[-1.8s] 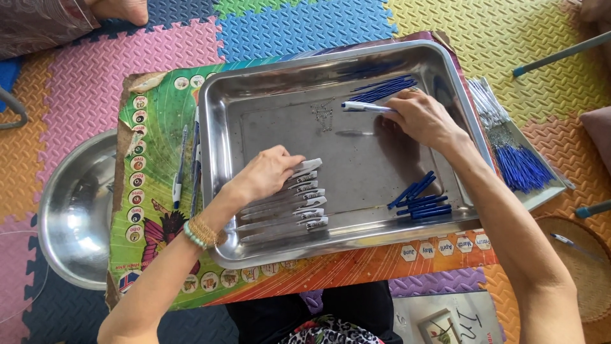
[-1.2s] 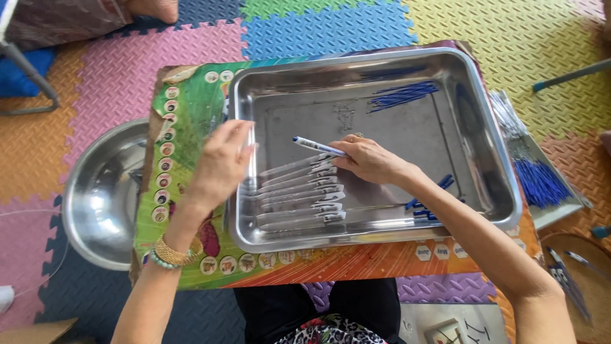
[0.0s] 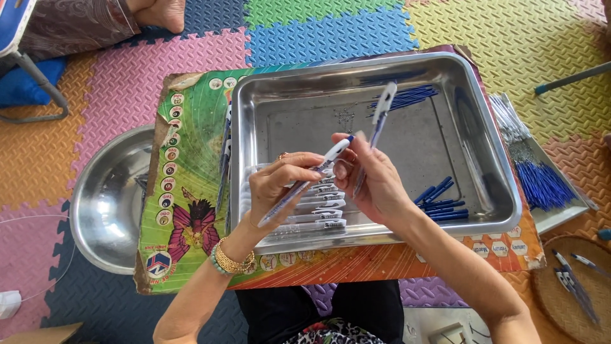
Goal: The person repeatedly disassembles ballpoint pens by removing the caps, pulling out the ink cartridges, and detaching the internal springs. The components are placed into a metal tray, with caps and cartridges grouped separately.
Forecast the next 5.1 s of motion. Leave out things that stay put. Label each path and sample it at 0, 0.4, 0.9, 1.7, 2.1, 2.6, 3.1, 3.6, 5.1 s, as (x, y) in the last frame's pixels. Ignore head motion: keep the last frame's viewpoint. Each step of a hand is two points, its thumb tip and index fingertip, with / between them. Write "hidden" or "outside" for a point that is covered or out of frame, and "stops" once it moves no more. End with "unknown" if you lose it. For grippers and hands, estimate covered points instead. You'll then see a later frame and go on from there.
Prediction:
white and blue ballpoint pen: (374, 139) (388, 115) (426, 140) (415, 167) (404, 190) (414, 136) (530, 96) (510, 136) (401, 170)
clear pen with white clip: (306, 181) (324, 179) (328, 175) (337, 177) (338, 176) (339, 178) (325, 188) (339, 184) (325, 172)
thin blue ink cartridge: hidden hidden hidden hidden hidden hidden (404, 144) (404, 173) hidden
blue plastic pen cap plunger: hidden hidden hidden hidden hidden (371, 142) (456, 121) (450, 156) hidden
left hand: (321, 180)/(320, 178) (317, 174)/(330, 167) (337, 179)/(343, 155) (343, 177)/(351, 151) (346, 175)/(349, 150) (345, 180)/(355, 156) (342, 189)/(355, 165) (371, 194)/(367, 190) (348, 177)/(348, 177)
right hand: (365, 137)/(335, 135) (367, 136)/(355, 151) (390, 140)/(366, 157) (351, 164)/(354, 158) (349, 169)/(353, 170) (381, 138)/(370, 128) (490, 100)/(475, 111) (475, 139)/(465, 147) (413, 166)/(402, 160)

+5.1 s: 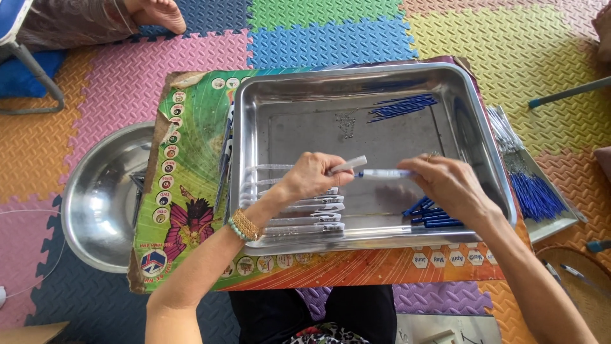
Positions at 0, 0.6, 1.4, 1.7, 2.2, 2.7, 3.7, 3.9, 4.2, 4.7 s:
white and blue ballpoint pen: (401, 174) (419, 143) (426, 188) (426, 187) (427, 184) (461, 153) (420, 177) (417, 181) (413, 187) (409, 210)
clear pen with white clip: (327, 173) (323, 133) (296, 163) stops
clear pen with white clip: hidden hidden hidden (229, 182) (226, 180) (219, 193) (340, 188) (340, 189) (339, 190) (337, 199)
left hand: (349, 178)/(349, 179) (335, 140)/(339, 124) (284, 165)/(299, 153) (227, 164)/(224, 147) (223, 186)/(219, 158) (213, 200)/(219, 170) (345, 190)/(353, 164) (344, 192)/(352, 167) (346, 192)/(351, 164) (347, 198)/(351, 173)
right hand: (413, 170)/(402, 164) (426, 148)/(419, 143) (427, 191)/(416, 184) (428, 191)/(419, 182) (427, 188)/(419, 181) (450, 167)/(441, 177) (361, 174)/(365, 168) (357, 178)/(362, 173) (354, 181)/(358, 177) (360, 188)/(364, 195)

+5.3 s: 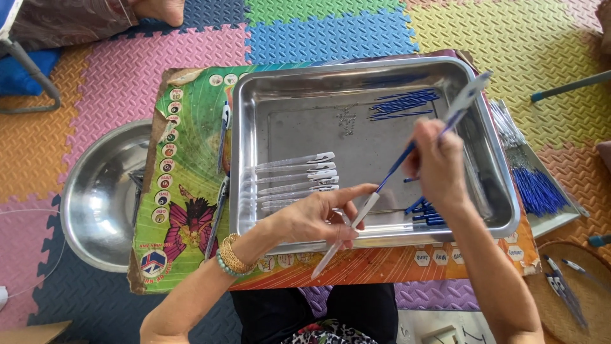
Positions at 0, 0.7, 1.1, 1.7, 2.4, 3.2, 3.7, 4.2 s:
white and blue ballpoint pen: (456, 115) (435, 138) (466, 79) (453, 96) (417, 196) (478, 175) (345, 201) (435, 183)
clear pen with white clip: (346, 236) (337, 221) (317, 133) (306, 137) (296, 157) stops
clear pen with white clip: (217, 217) (217, 217) (217, 217) (217, 217) (217, 217) (174, 196) (325, 179) (334, 185)
thin blue ink cartridge: (384, 183) (390, 169) (414, 108) (409, 124) (412, 131) stops
blue plastic pen cap plunger: (403, 157) (417, 178) (425, 190) (425, 190) (425, 190) (425, 190) (425, 190) hidden
left hand: (353, 233)/(374, 186) (350, 217)/(373, 177) (325, 136)/(334, 131) (309, 137)/(321, 134) (224, 153)/(222, 133) (190, 164)/(196, 158) (317, 153)/(322, 129) (339, 183)/(347, 159)
right hand: (421, 124)/(410, 152) (417, 148)/(403, 151) (437, 87)/(431, 95) (444, 101)/(439, 105) (423, 198)/(417, 191) (452, 175)/(436, 178) (334, 212)/(330, 223) (398, 178)/(379, 194)

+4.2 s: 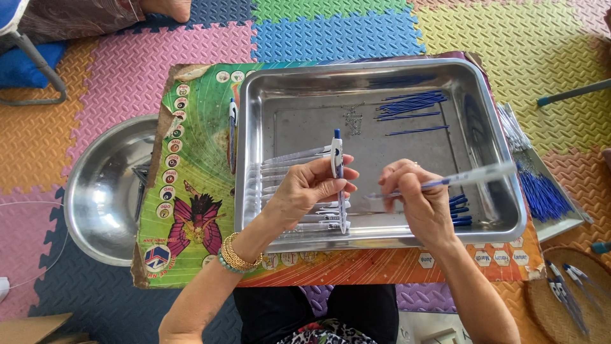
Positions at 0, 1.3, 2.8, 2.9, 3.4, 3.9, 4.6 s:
white and blue ballpoint pen: (441, 183) (425, 195) (481, 151) (491, 148) (483, 163) (476, 170) (395, 168)
clear pen with white clip: (340, 182) (343, 192) (320, 218) (334, 207) (346, 172) (361, 126) (333, 84)
thin blue ink cartridge: hidden hidden (411, 206) (414, 202) (395, 166) (412, 135) (412, 135)
blue plastic pen cap plunger: hidden hidden (451, 178) (455, 175) (446, 173) (437, 172) (437, 172)
left hand: (344, 180)/(352, 157) (350, 195)/(353, 170) (333, 217)/(351, 190) (348, 210)/(362, 190) (366, 181)/(363, 180) (364, 129)/(370, 129) (345, 97)/(341, 93)
right hand: (404, 177)/(383, 193) (356, 183)/(364, 179) (463, 158)/(458, 180) (467, 157)/(457, 173) (469, 172)/(465, 188) (467, 178)/(475, 201) (416, 171)/(395, 158)

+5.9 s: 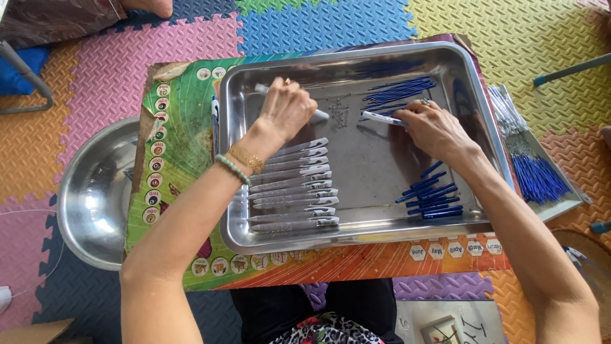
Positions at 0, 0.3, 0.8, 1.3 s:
clear pen with white clip: (292, 101) (288, 130) (286, 146) (286, 146)
left hand: (297, 108)/(302, 112) (293, 134)/(304, 131) (203, 136)/(204, 120) (211, 187)/(229, 163)

